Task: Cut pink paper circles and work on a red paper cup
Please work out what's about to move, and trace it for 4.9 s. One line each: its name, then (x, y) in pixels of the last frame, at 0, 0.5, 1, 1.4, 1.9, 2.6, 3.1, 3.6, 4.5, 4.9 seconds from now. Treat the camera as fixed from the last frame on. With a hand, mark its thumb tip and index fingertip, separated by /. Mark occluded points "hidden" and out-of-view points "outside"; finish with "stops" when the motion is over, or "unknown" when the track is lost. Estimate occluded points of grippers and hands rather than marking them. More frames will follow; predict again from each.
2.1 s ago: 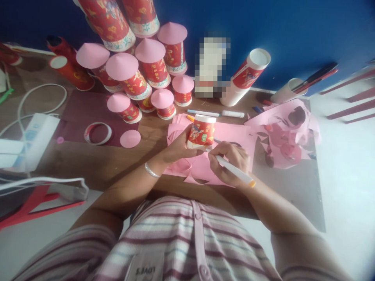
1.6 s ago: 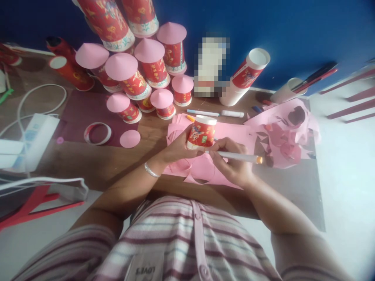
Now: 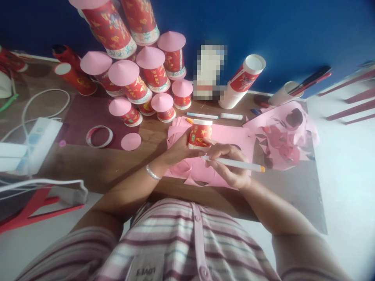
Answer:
white marker with orange end: (234, 163) (237, 168) (232, 172) (232, 172) (233, 170) (233, 171) (233, 172) (232, 172) (231, 170) (234, 168)
right hand: (210, 162)/(213, 162) (214, 153)/(215, 157) (211, 155)/(212, 159) (210, 155)/(213, 159) (211, 154)/(213, 156) (212, 154)/(213, 156) (212, 154)/(213, 158) (211, 155)/(213, 159) (210, 153)/(212, 158) (213, 151)/(214, 154)

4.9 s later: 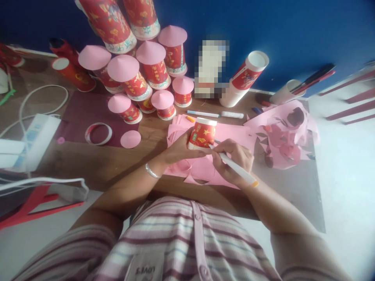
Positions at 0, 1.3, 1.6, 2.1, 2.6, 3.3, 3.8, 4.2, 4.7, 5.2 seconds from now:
white marker with orange end: (235, 166) (233, 169) (233, 169) (234, 169) (237, 164) (239, 154) (246, 164) (232, 174) (231, 173) (237, 172)

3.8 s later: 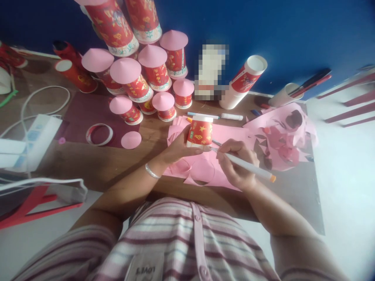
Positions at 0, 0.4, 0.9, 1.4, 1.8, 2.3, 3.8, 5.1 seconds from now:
white marker with orange end: (245, 165) (232, 175) (230, 174) (236, 173) (238, 174) (234, 174) (230, 165) (230, 165)
right hand: (218, 153)/(220, 155) (210, 155)/(212, 159) (210, 154)/(211, 159) (212, 155)/(214, 158) (212, 161)/(213, 162) (207, 160)/(208, 163) (210, 150)/(209, 149) (211, 148)/(211, 150)

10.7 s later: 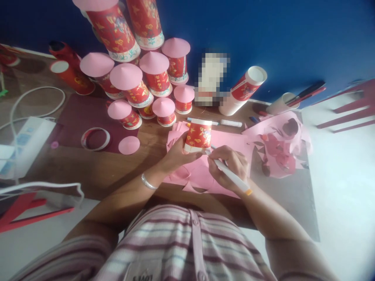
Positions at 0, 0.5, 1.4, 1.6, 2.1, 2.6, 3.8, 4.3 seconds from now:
white marker with orange end: (230, 174) (231, 177) (230, 176) (231, 177) (231, 175) (237, 157) (234, 174) (238, 179)
right hand: (211, 157)/(211, 159) (212, 158)/(211, 161) (212, 157)/(211, 161) (212, 158)/(210, 161) (210, 158)/(211, 161) (212, 154)/(216, 158) (211, 165)/(212, 167) (213, 161)/(213, 164)

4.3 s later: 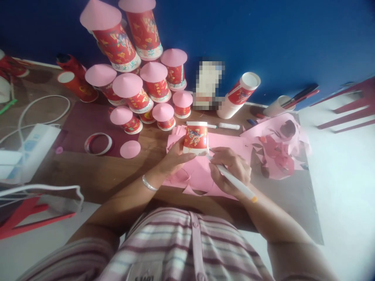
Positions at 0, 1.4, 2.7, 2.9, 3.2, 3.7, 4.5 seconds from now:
left hand: (199, 154)/(200, 137) (200, 160)/(201, 140) (203, 160)/(202, 139) stops

